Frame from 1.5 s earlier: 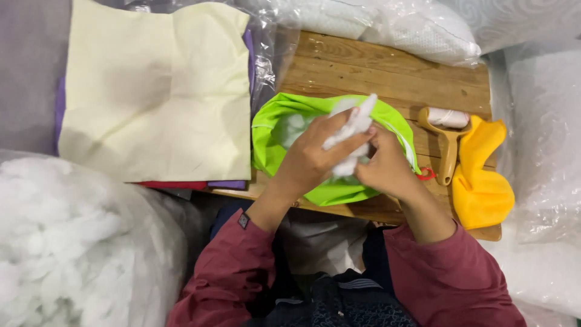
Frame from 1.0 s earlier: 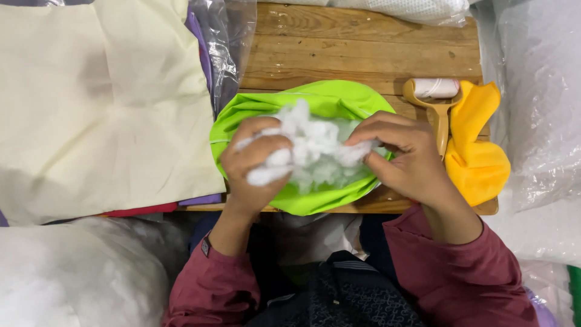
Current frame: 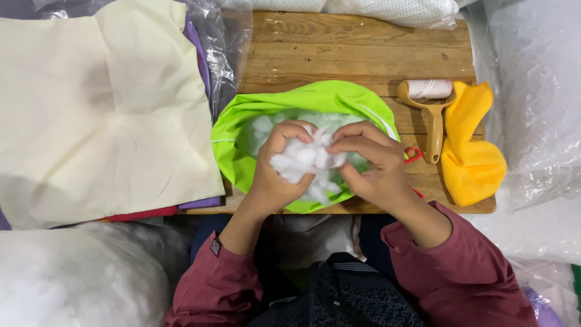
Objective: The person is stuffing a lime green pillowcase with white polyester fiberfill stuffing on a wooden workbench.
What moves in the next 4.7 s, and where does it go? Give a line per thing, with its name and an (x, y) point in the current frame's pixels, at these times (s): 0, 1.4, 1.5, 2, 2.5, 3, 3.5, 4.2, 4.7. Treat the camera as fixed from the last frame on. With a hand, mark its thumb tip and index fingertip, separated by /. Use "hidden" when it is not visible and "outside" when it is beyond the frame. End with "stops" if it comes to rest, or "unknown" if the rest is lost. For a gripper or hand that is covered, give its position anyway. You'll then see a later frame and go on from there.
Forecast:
clump of white fiberfill: (307, 161) (306, 160) (300, 156) (283, 148) (291, 151) (271, 150) (252, 152) (302, 165) (225, 151)
left hand: (320, 160)/(308, 143) (317, 154)/(310, 154) (310, 152)/(301, 153) (288, 136)/(276, 133) (292, 137)/(287, 134) (264, 142)/(250, 139) (253, 131)/(238, 131) (318, 156)/(310, 147) (243, 125)/(222, 122)
right hand: (334, 157)/(328, 152) (339, 142)/(334, 146) (348, 137)/(340, 142) (328, 165)/(321, 157) (308, 177)/(307, 151) (344, 144)/(336, 149) (327, 150)/(316, 145) (317, 165)/(317, 142) (346, 129)/(346, 118)

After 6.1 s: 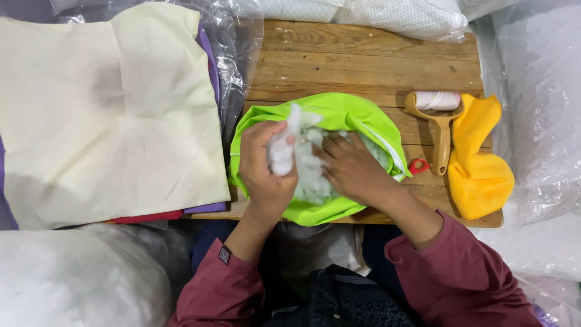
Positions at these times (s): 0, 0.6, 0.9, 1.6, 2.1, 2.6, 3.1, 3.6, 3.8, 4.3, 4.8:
clump of white fiberfill: (285, 147) (321, 170) (240, 145) (295, 167) (244, 147) (328, 166) (266, 153) hidden hidden hidden hidden
left hand: (286, 136)/(282, 124) (340, 169)/(325, 152) (250, 127)/(246, 128) (277, 143)/(282, 137) (239, 134)/(238, 123) (326, 162)/(332, 155) (271, 130)/(278, 122) (273, 161)/(264, 158) (297, 166)/(305, 134) (291, 152)/(288, 128) (295, 170)/(290, 151)
right hand: (319, 167)/(312, 150) (347, 161)/(335, 156) (386, 129)/(374, 123) (304, 203)/(305, 177) (389, 128)/(413, 125) (340, 161)/(342, 165) (386, 135)/(390, 129) (351, 167)/(354, 149) (340, 172)/(331, 151) (347, 193)/(340, 172) (343, 176)/(339, 152)

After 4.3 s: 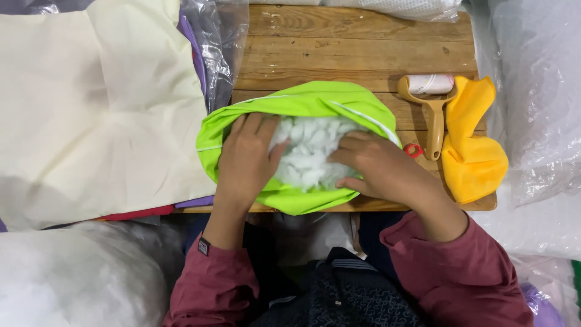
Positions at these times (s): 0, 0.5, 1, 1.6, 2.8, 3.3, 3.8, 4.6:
left hand: (281, 143)/(277, 119) (287, 162)/(280, 142) (290, 137)/(289, 130) (229, 125)/(208, 102) (229, 130)/(212, 105) (201, 155)/(233, 137) (224, 163)/(200, 115) outside
right hand: (339, 183)/(332, 162) (336, 166)/(330, 142) (329, 141)/(327, 132) (397, 114)/(384, 103) (428, 89)/(434, 82) (343, 191)/(331, 146) (325, 174)/(328, 115) outside

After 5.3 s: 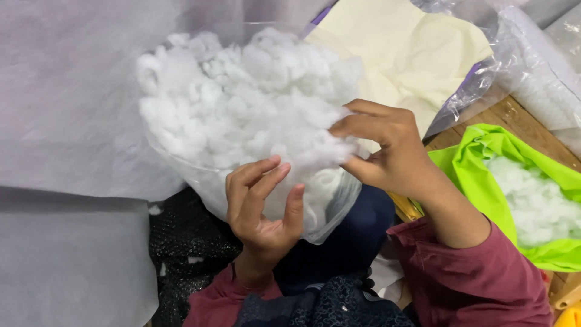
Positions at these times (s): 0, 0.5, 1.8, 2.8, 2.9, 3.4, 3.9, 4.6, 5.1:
clump of white fiberfill: (304, 136) (492, 145) (532, 178) (535, 194) (528, 179) (515, 188) (535, 199) (556, 224) (541, 177)
left hand: (300, 182)/(288, 165) (497, 258)/(434, 192) (557, 206)/(537, 186) (569, 213)/(551, 193) (555, 194)/(539, 176) (509, 195)/(526, 179) (538, 211)/(556, 193) outside (566, 191)/(563, 176)
right hand: (330, 150)/(329, 143) (533, 176)/(561, 157) (554, 226)/(549, 224) outside outside (520, 238)/(524, 231) (557, 240)/outside (551, 228)/(571, 232) outside

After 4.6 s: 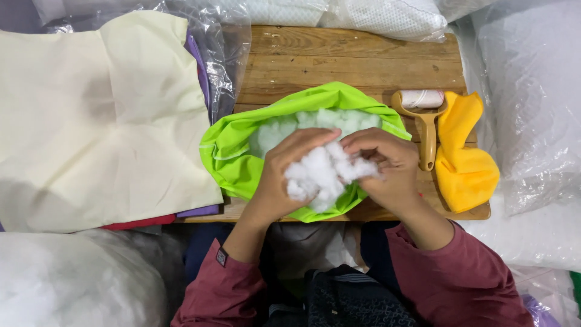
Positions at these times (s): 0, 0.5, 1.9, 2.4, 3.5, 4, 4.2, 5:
clump of white fiberfill: (324, 173) (261, 160) (294, 164) (306, 161) (309, 148) (246, 129) (299, 149) (310, 153)
left hand: (333, 189)/(337, 136) (283, 160)/(283, 134) (302, 169)/(287, 147) (320, 168)/(303, 144) (310, 151)/(303, 140) (251, 143)/(239, 127) (301, 156)/(297, 141) (300, 165)/(314, 131)
right hand: (340, 160)/(349, 156) (387, 119)/(393, 116) (359, 146)/(346, 150) (334, 152)/(329, 152) (326, 165)/(335, 125) (393, 110)/(393, 107) (323, 169)/(324, 132) (332, 166)/(325, 159)

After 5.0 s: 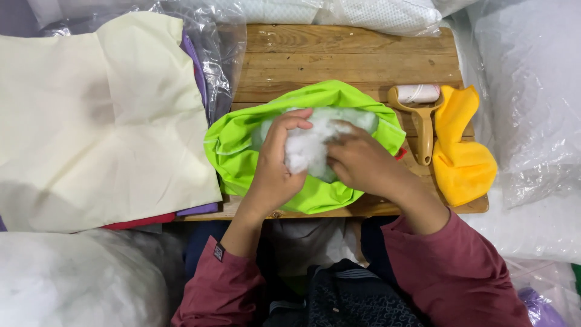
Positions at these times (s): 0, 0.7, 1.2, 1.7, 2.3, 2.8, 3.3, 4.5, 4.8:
clump of white fiberfill: (307, 148) (296, 142) (327, 160) (257, 119) (308, 154) (387, 123) (333, 157) hidden hidden
left hand: (297, 160)/(309, 126) (284, 147)/(290, 128) (322, 154)/(329, 122) (239, 119)/(252, 104) (313, 163)/(311, 117) (268, 136)/(275, 119) (292, 158)/(321, 132) (270, 158)/(257, 157) (252, 151)/(253, 116)
right hand: (329, 161)/(322, 155) (345, 123)/(344, 122) (332, 153)/(320, 147) (385, 112)/(387, 102) (314, 177)/(319, 138) (367, 111)/(368, 107) (326, 143)/(328, 139) (345, 151)/(351, 147) (330, 136)/(353, 146)

